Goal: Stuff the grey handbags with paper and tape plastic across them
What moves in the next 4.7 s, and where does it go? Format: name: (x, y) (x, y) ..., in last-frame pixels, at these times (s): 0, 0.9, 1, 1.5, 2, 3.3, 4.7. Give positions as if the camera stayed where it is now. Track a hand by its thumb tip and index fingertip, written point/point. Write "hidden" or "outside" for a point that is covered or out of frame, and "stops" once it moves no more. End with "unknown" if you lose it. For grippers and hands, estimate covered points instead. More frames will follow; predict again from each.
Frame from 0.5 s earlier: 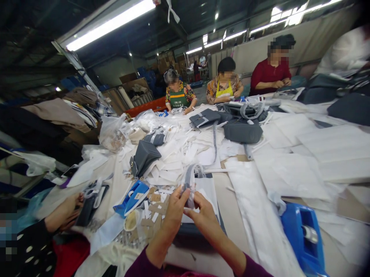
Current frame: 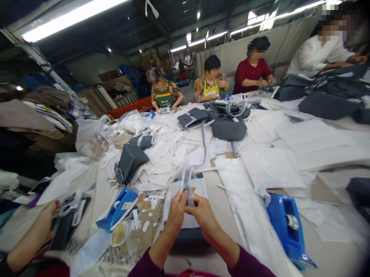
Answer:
grey strap in clear plastic: (187, 183) (186, 179) (185, 180) (187, 178) (188, 176) (187, 184) (198, 206)
left hand: (186, 189)/(191, 187) (185, 176)/(191, 179) (185, 176)/(190, 179) (184, 173)/(188, 175) (187, 171)/(190, 175) (187, 182)/(186, 187) (201, 209)/(203, 209)
right hand: (185, 209)/(184, 206) (187, 195)/(183, 193) (187, 195)/(182, 193) (186, 191)/(182, 184) (188, 189)/(185, 186) unknown

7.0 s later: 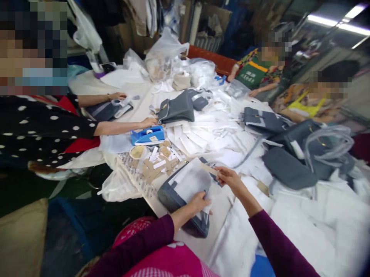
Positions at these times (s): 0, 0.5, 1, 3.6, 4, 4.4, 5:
grey strap in clear plastic: (207, 198) (214, 198) (213, 200) (208, 201) (208, 199) (207, 202) (215, 194)
small white wrapping paper: (208, 202) (213, 197) (213, 198) (209, 199) (208, 198) (207, 203) (214, 197)
strip of clear tape: (209, 169) (223, 203) (213, 205) (206, 200) (206, 198) hidden hidden
right hand: (217, 174)/(215, 174) (229, 210)/(230, 212) (215, 206)/(214, 205) (214, 200)/(204, 201) (213, 200)/(204, 198) (217, 201)/(208, 197) outside

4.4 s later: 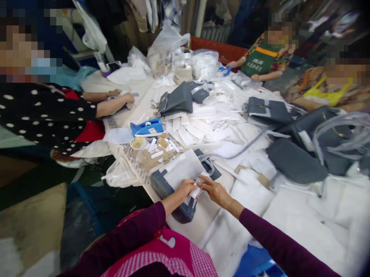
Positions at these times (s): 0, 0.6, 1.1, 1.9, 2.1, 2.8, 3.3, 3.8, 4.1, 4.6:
grey strap in clear plastic: (197, 189) (205, 182) (205, 185) (206, 184) (202, 186) (200, 184) (200, 183) (204, 184) stops
small white wrapping paper: (196, 189) (204, 184) (203, 187) (205, 186) (202, 187) (200, 184) (200, 183) (203, 185) stops
strip of clear tape: hidden hidden outside (218, 274) (202, 193) (198, 188) (198, 185) (203, 189) hidden hidden
left hand: (199, 189)/(200, 188) (203, 189)/(203, 186) (203, 192)/(203, 189) (204, 190)/(196, 183) (203, 189)/(195, 182) (200, 188)/(197, 184) (201, 188)/(197, 186) (201, 189)/(199, 186) stops
right hand: (206, 188)/(197, 184) outside outside (224, 276)/outside (205, 196)/(205, 201) (201, 188)/(201, 191) (200, 186)/(202, 192) (206, 193)/(205, 189) (204, 190)/(205, 186) (201, 188)/(203, 183)

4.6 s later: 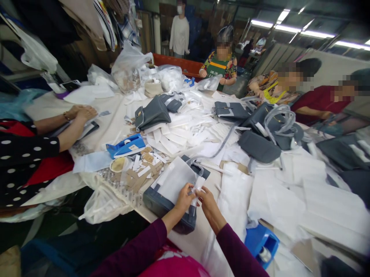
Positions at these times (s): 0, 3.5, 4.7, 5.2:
grey strap in clear plastic: (223, 144) hidden (183, 153) (183, 154)

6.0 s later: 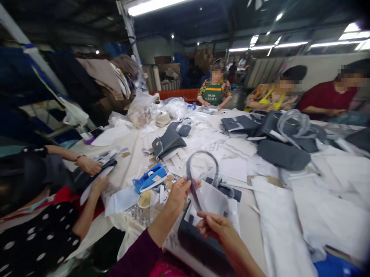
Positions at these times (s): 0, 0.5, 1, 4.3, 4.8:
grey strap in clear plastic: (199, 173) (215, 180) (217, 181) hidden (210, 175)
left hand: (194, 180)/(196, 180) (213, 194)/(213, 194) (213, 191)/(216, 191) unknown
right hand: (208, 211)/(199, 213) (214, 196)/(212, 198) (218, 200)/(209, 200) unknown

